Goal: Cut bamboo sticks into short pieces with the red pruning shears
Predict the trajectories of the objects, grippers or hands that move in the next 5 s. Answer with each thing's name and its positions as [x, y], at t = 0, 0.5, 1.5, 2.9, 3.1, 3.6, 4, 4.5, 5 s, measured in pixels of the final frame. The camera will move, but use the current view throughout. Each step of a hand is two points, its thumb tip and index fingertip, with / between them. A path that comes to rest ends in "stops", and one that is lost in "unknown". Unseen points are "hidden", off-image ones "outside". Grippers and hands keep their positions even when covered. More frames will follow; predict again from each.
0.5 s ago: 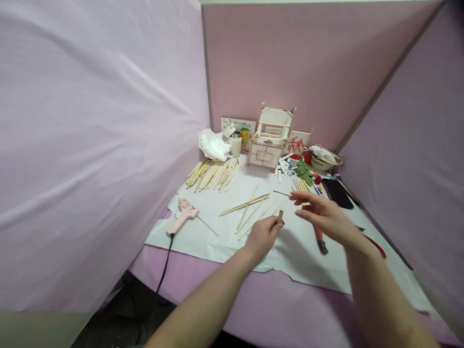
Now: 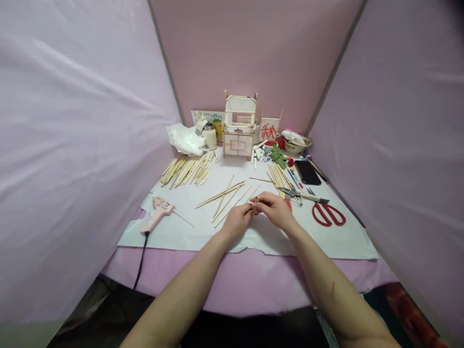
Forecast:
short bamboo stick: [254, 205] [265, 204] [264, 208] [255, 207] stops
short bamboo stick: hidden [266, 204] [267, 208] [258, 207] stops
long bamboo stick: [252, 195] [252, 195] [250, 184] [256, 187] [257, 188] stops
left hand: [254, 212]/[259, 215] [246, 204]/[250, 204] [246, 201]/[247, 200] [255, 212]/[259, 213] [256, 212]/[259, 213] [256, 212]/[260, 213] [258, 206]/[259, 207] stops
right hand: [254, 204]/[253, 207] [267, 198]/[266, 202] [266, 197]/[269, 204] [254, 201]/[256, 207] [255, 202]/[254, 206] [256, 199]/[253, 200] [255, 199]/[253, 202] [258, 202]/[255, 195] [256, 201]/[254, 198]

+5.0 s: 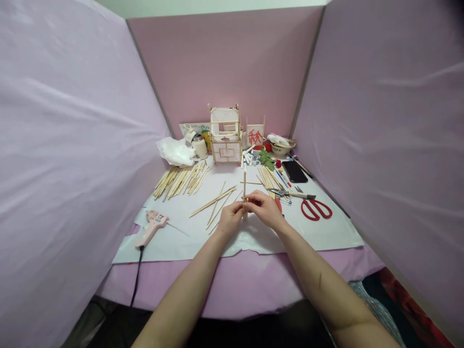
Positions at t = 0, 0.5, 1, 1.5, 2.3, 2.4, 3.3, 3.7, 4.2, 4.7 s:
short bamboo stick: [244, 210] [245, 209] [241, 209] [239, 212] [242, 223] [243, 227] [248, 231] [237, 227] [234, 259] [243, 203]
short bamboo stick: [246, 210] [246, 209] [260, 203] [249, 198] stops
long bamboo stick: [244, 194] [245, 194] [238, 194] [236, 195] [241, 203] [245, 206] [254, 211] [238, 205] [242, 230] [244, 193]
left hand: [247, 207]/[251, 210] [247, 208]/[251, 207] [245, 208]/[247, 207] [242, 211]/[244, 211] [248, 218]/[250, 219] [248, 221]/[251, 222] [254, 229]/[258, 231] [242, 221]/[245, 223] [237, 254]/[245, 259] [245, 213]/[248, 206]
right hand: [245, 204]/[242, 201] [247, 203]/[244, 202] [257, 186]/[256, 186] [248, 184]/[246, 184] [238, 180]/[239, 181] [224, 170]/[225, 171] unknown

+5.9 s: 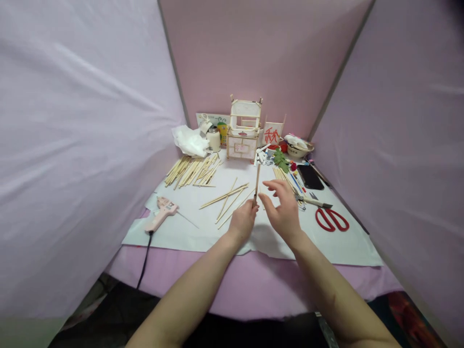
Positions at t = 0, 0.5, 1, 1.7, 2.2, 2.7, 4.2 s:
long bamboo stick: [257, 189] [258, 188] [260, 188] [263, 190] [260, 189] [262, 189] [243, 181]
red pruning shears: [302, 201] [302, 201] [302, 201] [302, 201] [302, 201] [302, 201] [282, 195]
right hand: [264, 194]/[262, 184] [163, 231]/[154, 223] [157, 234]/[154, 225] [182, 265]/[171, 268] [258, 202]/[259, 198] [257, 201]/[256, 203] [304, 202]/[301, 200]

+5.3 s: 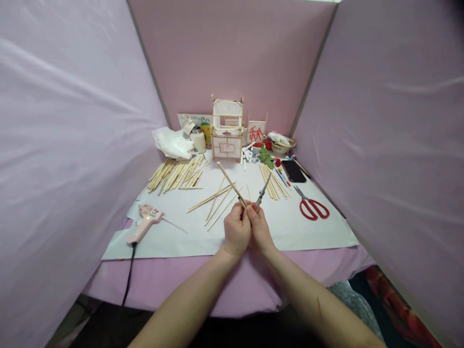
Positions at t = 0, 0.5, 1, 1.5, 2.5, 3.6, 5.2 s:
long bamboo stick: [233, 186] [233, 187] [240, 186] [244, 186] [246, 186] [248, 185] [253, 197]
red pruning shears: [260, 198] [269, 198] [266, 211] [261, 209] [260, 208] [261, 206] [266, 215]
left hand: [250, 208]/[252, 206] [240, 203]/[242, 203] [243, 204]/[245, 205] [242, 205]/[246, 207] [244, 204]/[246, 205] [245, 204]/[248, 204] [243, 208]/[244, 215]
right hand: [249, 208]/[247, 204] [256, 214]/[264, 201] [276, 229]/[276, 208] [269, 225]/[272, 208] [267, 221]/[272, 210] [275, 224]/[274, 212] [276, 237]/[271, 229]

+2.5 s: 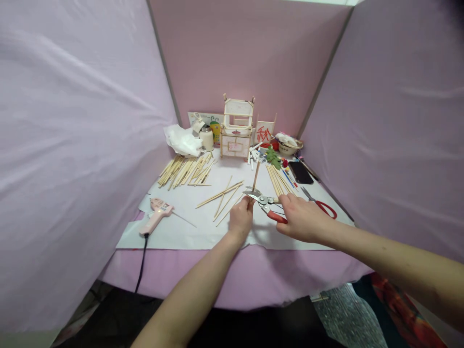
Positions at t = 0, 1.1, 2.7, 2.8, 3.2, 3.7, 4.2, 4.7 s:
long bamboo stick: [254, 184] [256, 183] [262, 194] stops
red pruning shears: [269, 205] [270, 204] [275, 213] stops
left hand: [252, 201]/[254, 203] [254, 201]/[256, 202] [252, 205]/[252, 212] stops
right hand: [276, 218]/[281, 207] [284, 222]/[283, 210] [284, 234]/[279, 227] [283, 234]/[277, 227] [284, 234]/[277, 228] [281, 233]/[277, 227] [281, 235]/[276, 230] [281, 236]/[281, 230]

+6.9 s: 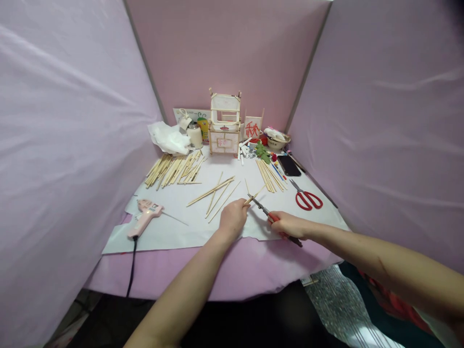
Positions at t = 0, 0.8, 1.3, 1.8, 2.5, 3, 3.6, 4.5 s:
left hand: [248, 205]/[249, 208] [245, 204]/[249, 208] [244, 205]/[247, 207] [244, 204]/[243, 212] [245, 207]/[242, 215] [246, 208]/[243, 217] [246, 209]/[245, 212] [235, 200]/[237, 199]
right hand: [275, 233]/[274, 227] [272, 234]/[272, 230] [269, 233]/[270, 228] [269, 233]/[270, 229] [266, 237]/[267, 235] stops

